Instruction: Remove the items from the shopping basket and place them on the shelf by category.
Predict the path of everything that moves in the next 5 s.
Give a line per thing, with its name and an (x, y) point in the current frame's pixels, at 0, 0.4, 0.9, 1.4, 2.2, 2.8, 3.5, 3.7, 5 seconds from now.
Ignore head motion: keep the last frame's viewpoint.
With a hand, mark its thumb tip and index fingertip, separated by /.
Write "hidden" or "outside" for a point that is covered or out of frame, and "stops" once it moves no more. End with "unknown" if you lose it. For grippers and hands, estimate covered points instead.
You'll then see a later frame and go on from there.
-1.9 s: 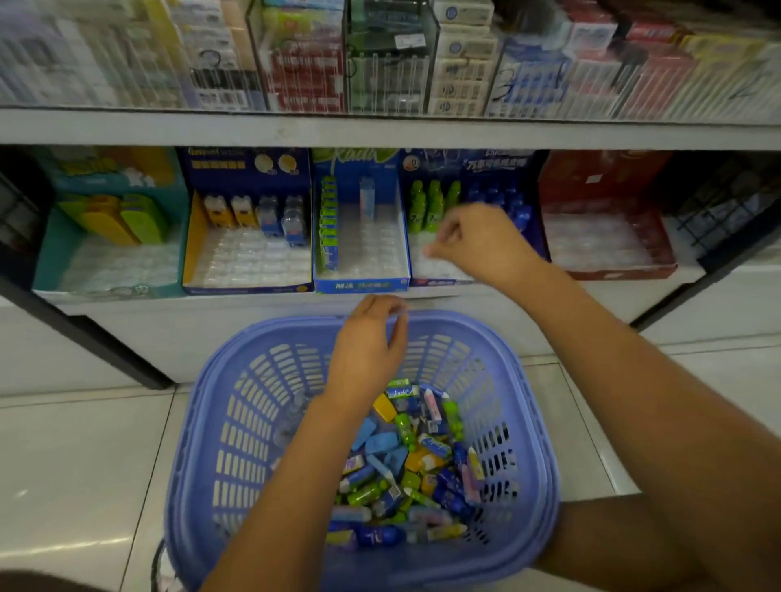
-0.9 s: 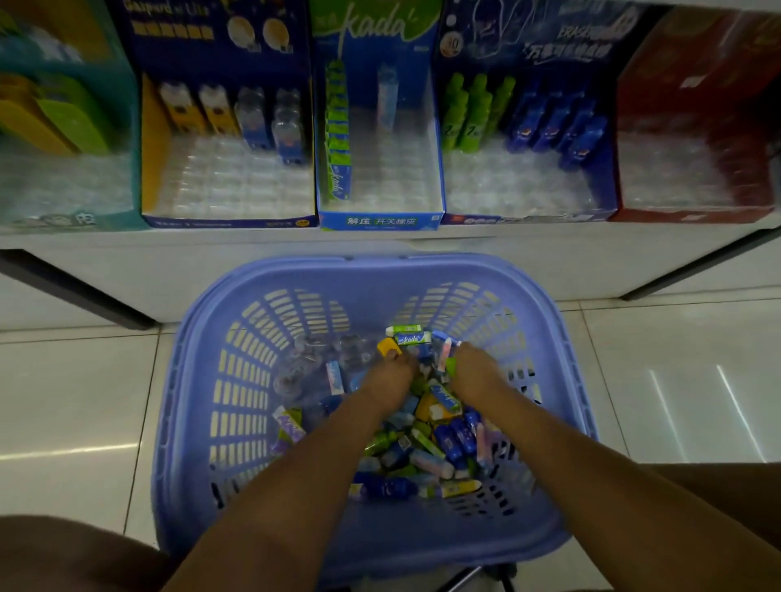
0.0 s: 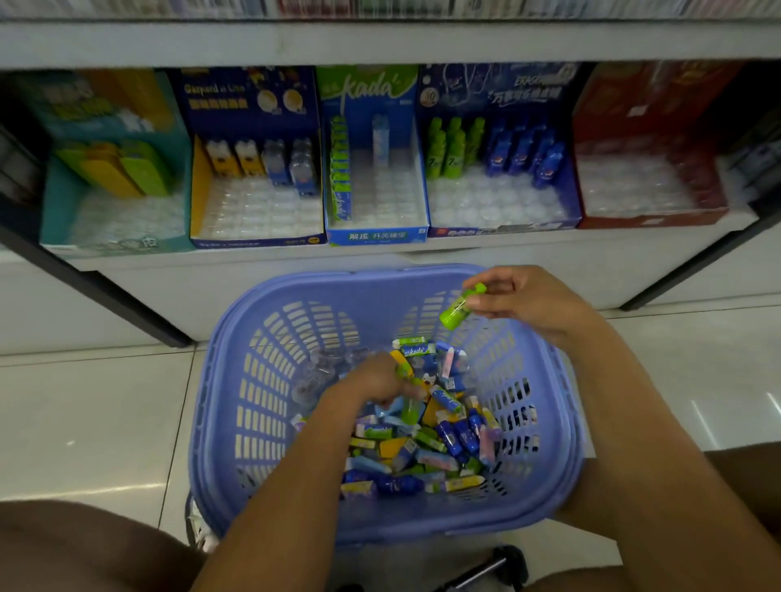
green bottle-shaped eraser: (461, 306) (496, 150) (475, 156) (477, 154) stops
green bottle-shaped eraser: (412, 408) (440, 300) (437, 272) (428, 253) (433, 227) (443, 161) (438, 169) stops
green bottle-shaped eraser: hidden (399, 278) (393, 263) (378, 256) (385, 266) (387, 258) (399, 245) (407, 241) (460, 171)
left hand: (423, 393)/(397, 389) (441, 278)/(431, 296) (432, 255)/(427, 272) (416, 233)/(405, 268) (429, 243)/(425, 262) (402, 226)/(410, 225) (409, 255)/(421, 225) (417, 257)/(428, 227) (432, 261)/(417, 209)
right hand: (470, 304)/(463, 289) (498, 153)/(498, 127) (478, 157)/(470, 129) (484, 137)/(489, 125) (447, 224)/(419, 197) (451, 148)/(453, 134) (440, 162)/(441, 146) (443, 165)/(450, 147) (458, 168)/(465, 147)

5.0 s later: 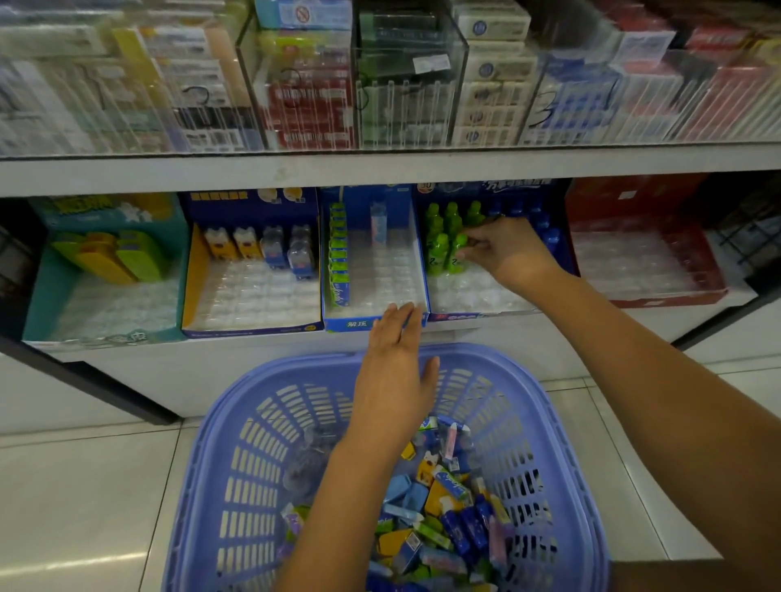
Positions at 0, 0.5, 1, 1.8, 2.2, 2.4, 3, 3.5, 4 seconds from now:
flat lime-green eraser case: hidden hidden hidden hidden (426, 463) (411, 412) (333, 341) (145, 337) (37, 250)
green and blue Kada eraser: hidden hidden hidden hidden (440, 448) (435, 408) hidden hidden (132, 390)
green and blue Kada eraser: hidden hidden hidden hidden (378, 452) (378, 408) (289, 354) (131, 365) (70, 406)
left hand: (433, 350)/(417, 297) (415, 357)/(418, 355) (355, 550)/(366, 514) (372, 534)/(365, 525) (384, 459)/(379, 471) (402, 400)/(395, 430) (312, 335)/(347, 335) (140, 340)/(181, 324) (100, 373)/(99, 361)
right hand: (456, 252)/(462, 230) (455, 309)/(473, 311) (440, 539)/(444, 530) (436, 558)/(444, 553) (431, 466)/(430, 452) (417, 423)/(406, 413) (356, 351)/(344, 333) (160, 351)/(140, 329) (49, 243)/(56, 224)

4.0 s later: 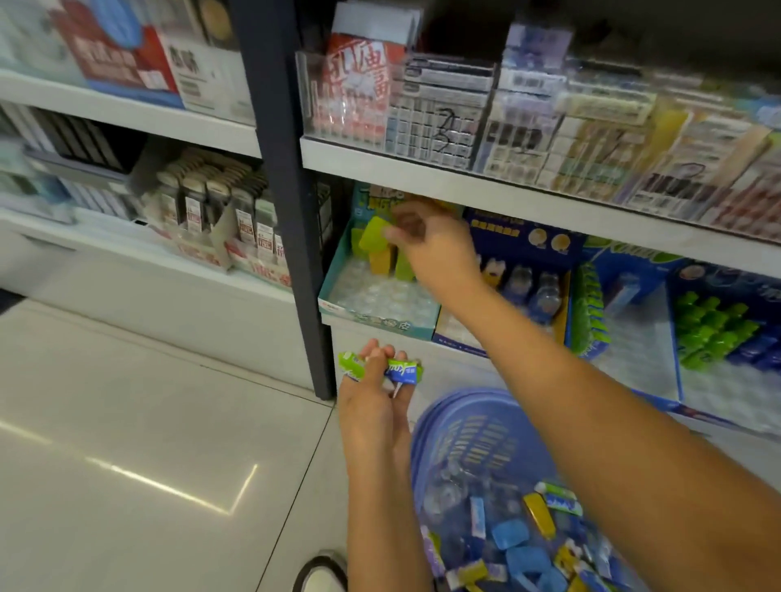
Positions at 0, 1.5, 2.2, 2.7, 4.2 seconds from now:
flat lime-green eraser case: (376, 234) (357, 250) stops
green and blue Kada eraser: (403, 371) (416, 361) (609, 395) (615, 352) (598, 355)
green and blue Kada eraser: (355, 366) (365, 353) (512, 379) (519, 388) (569, 374)
left hand: (384, 347)/(384, 337) (406, 342)/(398, 326) (581, 389)/(586, 375) (564, 382)/(581, 391) (618, 390)/(607, 363)
right hand: (385, 231)/(388, 218) (431, 306)/(422, 288) (625, 391)/(639, 383) (616, 344)/(620, 328) (626, 371)/(630, 368)

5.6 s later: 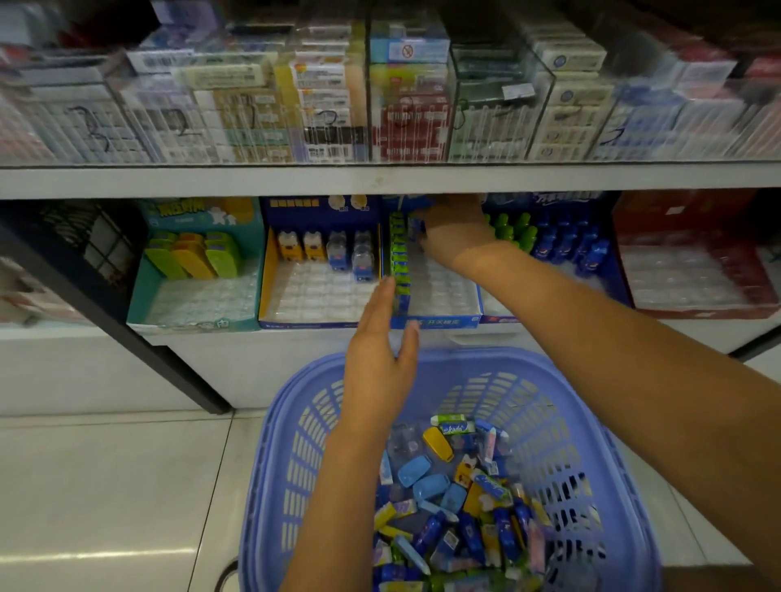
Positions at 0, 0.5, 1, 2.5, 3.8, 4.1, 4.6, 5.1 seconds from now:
green and blue Kada eraser: hidden hidden hidden (444, 414) (437, 230) (416, 228) (415, 239) (415, 236)
green and blue Kada eraser: hidden hidden hidden (418, 398) (404, 329) (400, 350) (400, 346) (398, 339)
purple Kada eraser: hidden hidden hidden (402, 404) (354, 348) (349, 349) stops
left hand: (414, 318)/(393, 276) (436, 517)/(437, 501) (440, 530)/(429, 530) (440, 398)/(430, 421) (387, 328)/(389, 348) (380, 330)/(387, 336) (382, 327)/(390, 330) (378, 324)/(388, 329)
right hand: (422, 224)/(423, 215) (481, 479)/(498, 479) (467, 454)/(465, 442) (433, 417)/(441, 429) (446, 218)/(444, 207) (422, 215)/(420, 216) (412, 228)/(407, 216) (417, 220)/(427, 222)

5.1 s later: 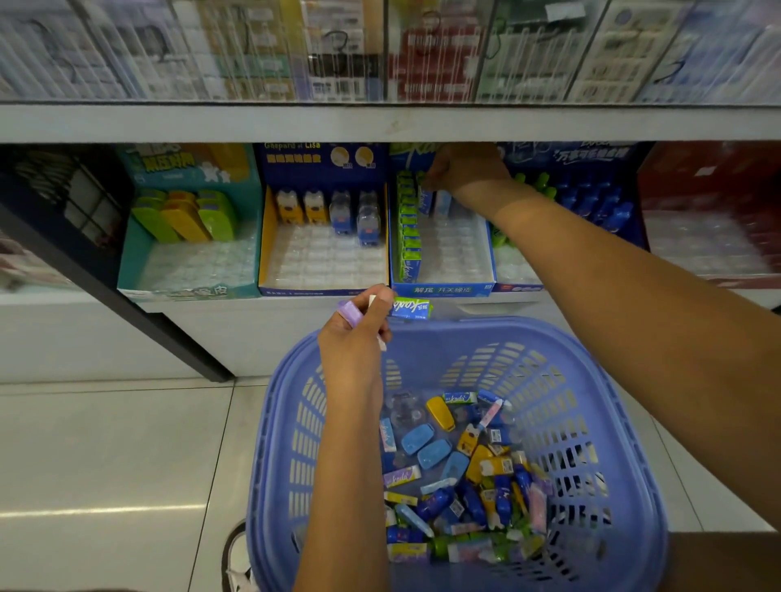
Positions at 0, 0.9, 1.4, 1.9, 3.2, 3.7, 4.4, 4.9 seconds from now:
green and blue Kada eraser: (408, 308) (448, 189) (428, 203) stops
purple Kada eraser: (351, 315) (375, 326) (372, 318) (383, 306) (468, 179) (462, 189) stops
left hand: (388, 291)/(398, 296) (370, 282)/(395, 302) (340, 286)/(393, 296) (377, 291)/(407, 283) (487, 314)/(465, 263) (489, 313)/(465, 262) (447, 460)/(443, 462) (437, 502)/(429, 479)
right hand: (427, 180)/(437, 182) (464, 182)/(462, 170) (429, 192)/(421, 179) (430, 195)/(426, 179) (476, 165)/(470, 188) (463, 174)/(458, 172) (496, 425)/(489, 415) (483, 497)/(464, 486)

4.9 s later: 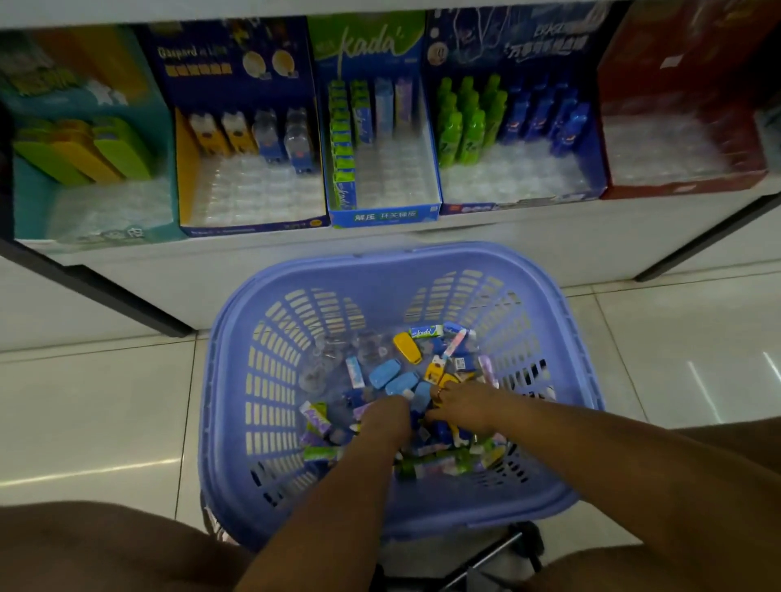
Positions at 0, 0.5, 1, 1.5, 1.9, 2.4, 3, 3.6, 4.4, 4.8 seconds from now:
blue Pepsi bottle eraser: hidden hidden (461, 349) (496, 256) (568, 125) (549, 129) (566, 117) (566, 117) hidden hidden
blue Pepsi bottle eraser: hidden hidden (438, 341) (455, 279) (467, 257) (476, 254) (475, 225) (530, 127) hidden hidden
blue Pepsi bottle eraser: hidden hidden (416, 343) (429, 284) (438, 262) (451, 259) (444, 239) (453, 244) (479, 232) (551, 165)
left hand: (406, 429)/(399, 410) (401, 392)/(393, 399) (444, 338)/(451, 334) (478, 273)/(472, 267) (481, 249)/(480, 239) (483, 264)/(485, 237) (488, 247)/(475, 221) (480, 225)/(475, 252) (473, 234)/(514, 229) (505, 223)/(504, 204)
right hand: (448, 420)/(431, 413) (446, 419)/(438, 415) (442, 347)/(439, 332) (472, 233)/(491, 231) (558, 127)/(570, 103) (541, 144)/(543, 119) (474, 219)/(464, 207) (533, 125)/(534, 98) (489, 176)/(472, 168) (554, 157)/(548, 140)

